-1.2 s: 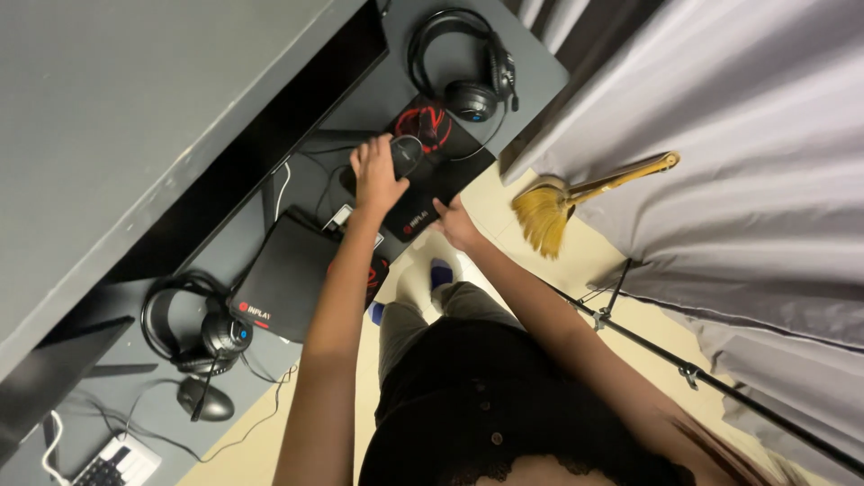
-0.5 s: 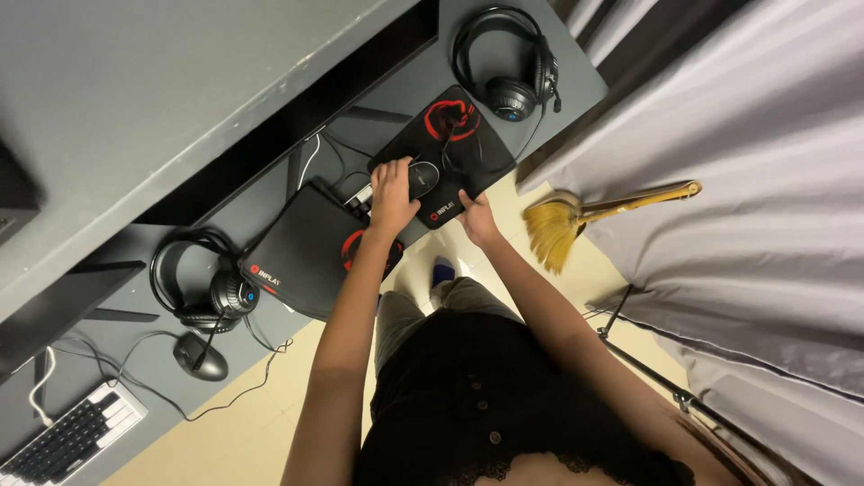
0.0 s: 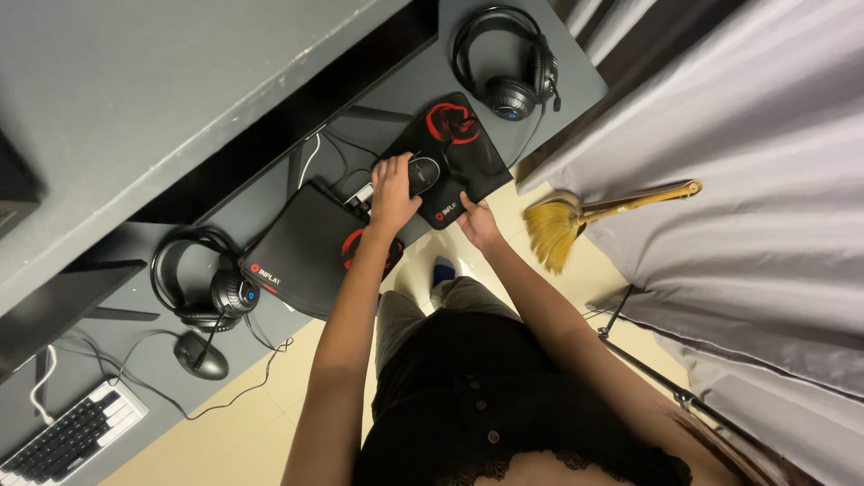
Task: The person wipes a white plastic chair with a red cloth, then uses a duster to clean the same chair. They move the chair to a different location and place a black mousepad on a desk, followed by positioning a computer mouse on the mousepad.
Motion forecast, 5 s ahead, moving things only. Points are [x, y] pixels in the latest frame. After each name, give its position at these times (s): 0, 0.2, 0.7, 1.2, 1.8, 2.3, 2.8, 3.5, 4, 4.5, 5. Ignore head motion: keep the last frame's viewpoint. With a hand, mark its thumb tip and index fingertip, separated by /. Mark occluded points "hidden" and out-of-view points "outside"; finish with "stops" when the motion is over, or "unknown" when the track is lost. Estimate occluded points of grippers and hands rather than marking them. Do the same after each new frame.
black mousepad with red logo: [443, 159] [422, 153] [427, 153] [429, 155] stops
black wired computer mouse: [420, 174] [420, 176] [426, 179] [429, 184] [435, 197] [433, 200] [434, 186] [420, 182] stops
left hand: [416, 195]/[409, 154] [416, 198]/[409, 155] [417, 200]/[414, 152] [416, 201]/[428, 163] [421, 202]/[437, 178] [426, 203]/[440, 192] [433, 189]/[446, 179] [425, 237]/[423, 218] [418, 246]/[415, 228] [433, 244]/[420, 219] [417, 241]/[418, 224]
right hand: [463, 192]/[461, 181] [447, 187]/[444, 181] [450, 192]/[449, 189] [452, 193]/[451, 210] [452, 201]/[453, 218] [459, 182]/[461, 182] [488, 172]/[489, 170] [437, 209]/[428, 201] [425, 225]/[417, 221] [484, 138]/[490, 127] [480, 148]/[493, 134]

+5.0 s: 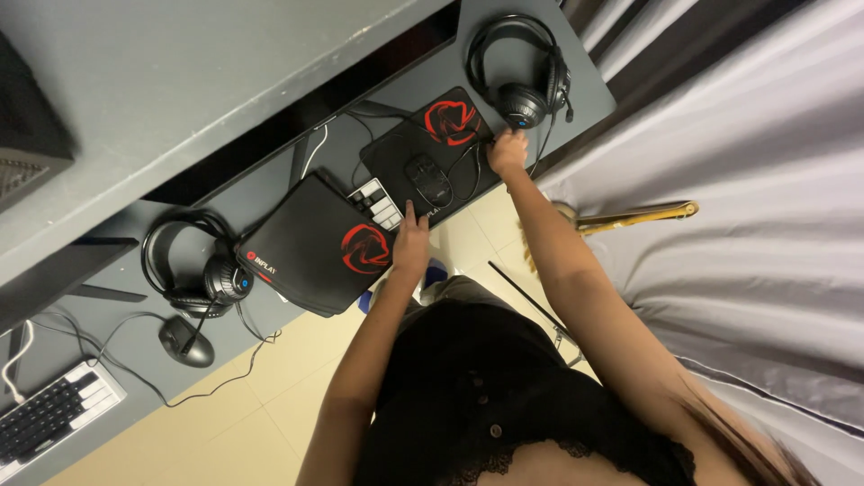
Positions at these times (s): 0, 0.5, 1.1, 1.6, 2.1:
right hand: [487, 146]/[501, 133] [498, 139]/[498, 128] [465, 177]/[459, 155] [456, 210]/[456, 203] [456, 212]/[457, 205]

